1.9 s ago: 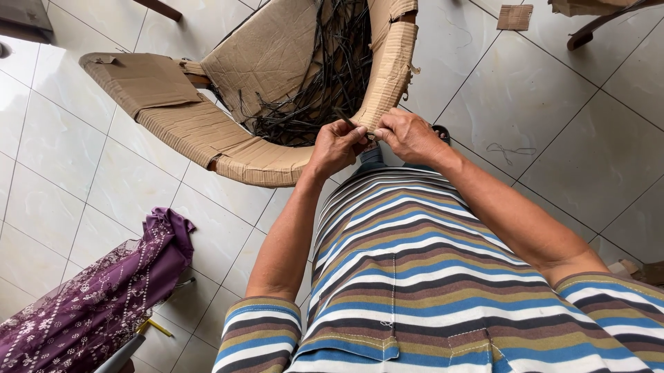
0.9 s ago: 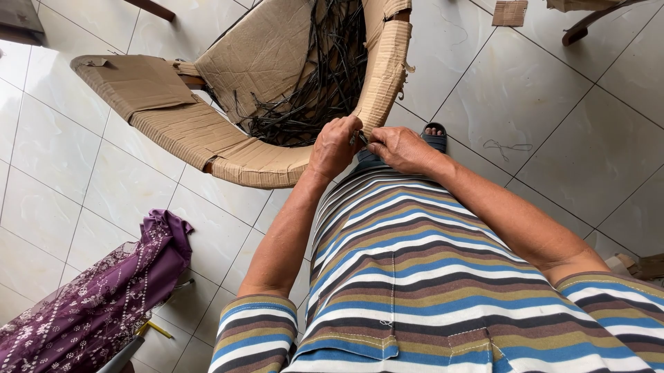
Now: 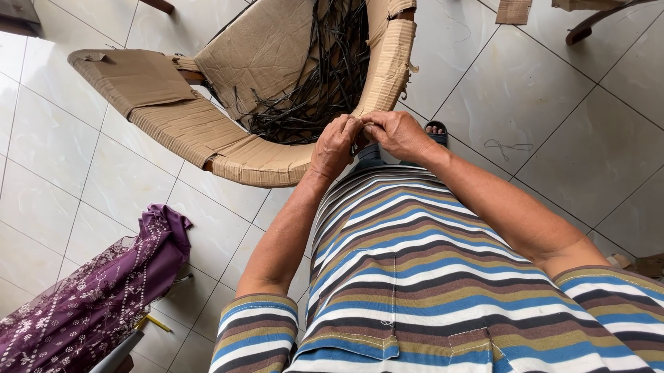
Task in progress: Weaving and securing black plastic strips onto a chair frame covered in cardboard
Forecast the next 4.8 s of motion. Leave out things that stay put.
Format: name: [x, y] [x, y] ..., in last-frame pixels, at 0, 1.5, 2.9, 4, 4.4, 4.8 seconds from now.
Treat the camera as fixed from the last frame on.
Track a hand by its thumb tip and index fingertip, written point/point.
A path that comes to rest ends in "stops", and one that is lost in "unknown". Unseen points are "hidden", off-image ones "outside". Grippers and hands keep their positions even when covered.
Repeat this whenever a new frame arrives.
black plastic strip: [363, 126] [357, 135] [345, 136] stops
black plastic strip: hidden hidden [327, 72] [256, 105] [279, 150] [270, 148]
left hand: [354, 146]/[358, 127] [339, 138]/[336, 135] [302, 139]/[294, 147] [297, 136]/[269, 127] [302, 161]/[298, 161] [253, 203]/[267, 215]
right hand: [366, 124]/[356, 122] [381, 144]/[381, 142] [332, 80]/[333, 81] [284, 119]/[272, 123] [286, 161]/[271, 156] [305, 108]/[280, 90]

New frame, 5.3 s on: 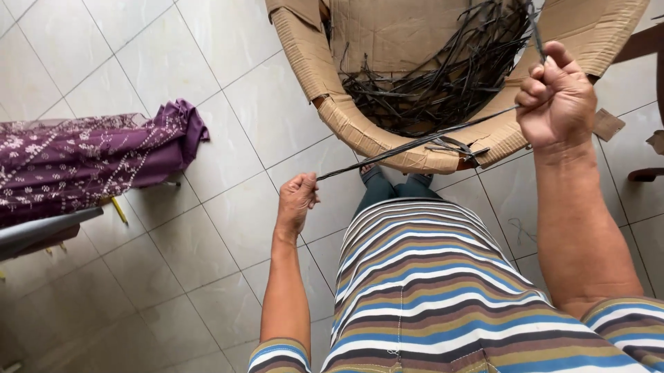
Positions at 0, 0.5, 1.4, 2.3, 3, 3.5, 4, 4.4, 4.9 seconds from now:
black plastic strip: [425, 139] [483, 135] [285, 116] [340, 5] [335, 27] [348, 28] [294, 15] outside outside
left hand: [313, 174]/[314, 189] [277, 190]/[285, 195] [220, 119]/[240, 126] [257, 53]/[264, 62] [304, 64]/[304, 72] [324, 50]/[324, 58] [265, 8]/[270, 13] outside outside
right hand: [543, 65]/[548, 50] [480, 81]/[481, 68] [325, 127]/[322, 138] [347, 13]/[344, 9] [321, 21]/[318, 24] [333, 42]/[331, 47] [342, 11]/[346, 18] outside outside

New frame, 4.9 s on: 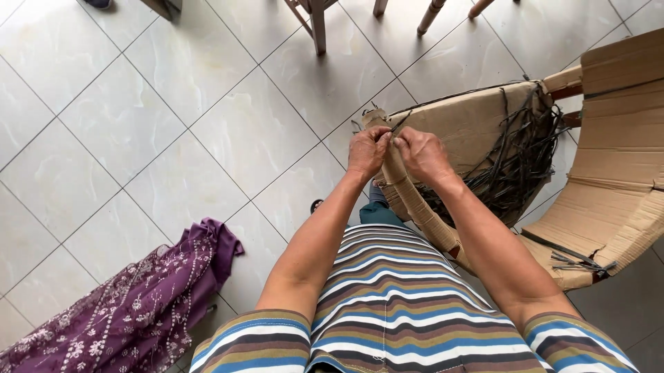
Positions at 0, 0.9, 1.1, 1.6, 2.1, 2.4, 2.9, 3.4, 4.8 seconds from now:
black plastic strip: [393, 133] [385, 136] [377, 132] [383, 141] [380, 128] [385, 133] [392, 128] [385, 126] [379, 126]
left hand: [388, 133]/[392, 132] [382, 120]/[381, 135] [380, 120]/[379, 138] [383, 142]/[378, 139] [374, 132]/[368, 138] [369, 139]/[363, 147] [392, 127]/[391, 125] [387, 132]/[389, 130] [379, 131]/[373, 110]
right hand: [397, 141]/[399, 147] [388, 141]/[385, 128] [385, 144]/[381, 138] [389, 141]/[386, 142] [392, 120]/[394, 123] [410, 126]/[410, 132] [408, 118]/[407, 124] [392, 117]/[383, 116] [386, 127]/[380, 122]

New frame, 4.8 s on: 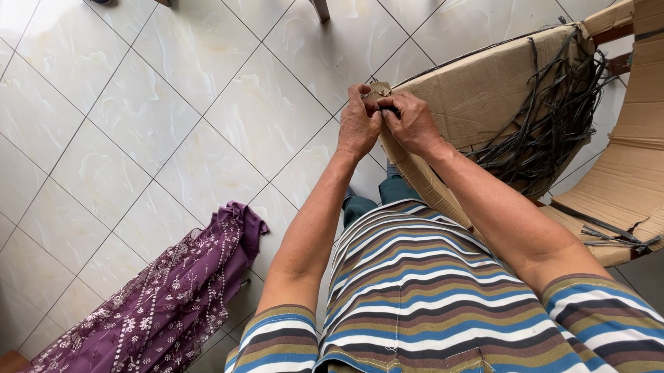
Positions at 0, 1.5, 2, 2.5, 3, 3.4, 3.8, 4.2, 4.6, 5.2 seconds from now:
black plastic strip: hidden hidden hidden hidden [499, 185] [520, 164] [581, 141] [429, 183] [415, 205] [467, 230]
left hand: [378, 114]/[369, 91] [378, 116]/[374, 118] [378, 130]/[381, 127] [431, 133]/[422, 137] [430, 132]/[429, 133] [430, 132]/[431, 132] [444, 136]/[436, 135] [432, 165]/[435, 170] [352, 157]/[352, 153] [344, 177]/[348, 170]
right hand: [383, 109]/[377, 104] [384, 107]/[383, 107] [394, 125]/[397, 116] [424, 166]/[414, 162] [493, 189]/[492, 187] [520, 169]/[517, 166] [581, 142]/[587, 132] [432, 198]/[426, 190] [471, 214]/[464, 219] [589, 251]/[579, 263]

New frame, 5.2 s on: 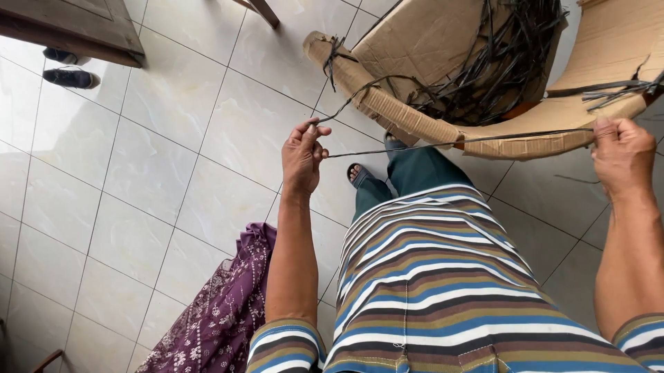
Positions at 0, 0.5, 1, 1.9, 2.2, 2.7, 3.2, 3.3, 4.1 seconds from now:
black plastic strip: [456, 142] [459, 118] [464, 101] [426, 120] [439, 131] [416, 114] [384, 132] [386, 134] [440, 105]
left hand: [315, 130]/[318, 124] [459, 120]/[449, 89] [412, 110]/[409, 114] [395, 139]/[402, 145] [413, 132]/[416, 130] [418, 113]/[426, 118] [389, 131]/[400, 133] [391, 137]/[403, 145] [440, 115]/[439, 117]
right hand: [596, 120]/[593, 138] [456, 141]/[448, 88] [512, 92]/[504, 101] [429, 117]/[426, 121] [414, 130]/[413, 136] [423, 123]/[426, 128] [433, 114]/[437, 119] [431, 104]/[435, 110] [458, 108]/[463, 111]

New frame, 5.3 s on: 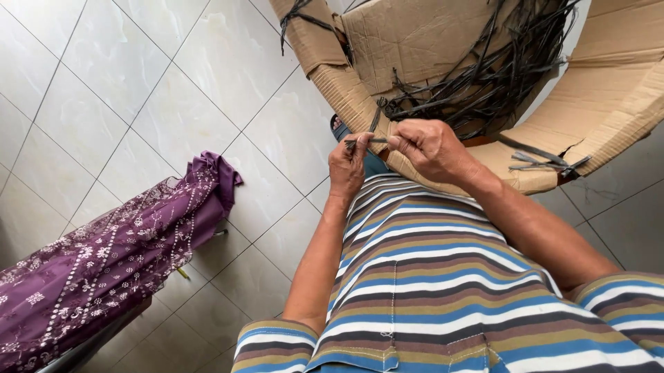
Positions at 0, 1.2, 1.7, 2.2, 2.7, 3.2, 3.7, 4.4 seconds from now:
black plastic strip: [377, 139] [395, 125] [370, 131] [362, 126] [364, 130] [368, 142] [366, 134] [373, 141]
left hand: [364, 134]/[374, 134] [362, 121]/[364, 140] [365, 121]/[370, 137] [362, 116]/[365, 133] [358, 110]/[362, 129] [367, 149]/[365, 139] [374, 145]/[364, 145] [366, 150]/[362, 157]
right hand: [389, 135]/[396, 148] [434, 107]/[432, 111] [375, 139]/[362, 118] [369, 132]/[374, 127] [375, 143]/[376, 142] [372, 141]/[370, 144] [370, 138]/[369, 144] [376, 132]/[376, 132]

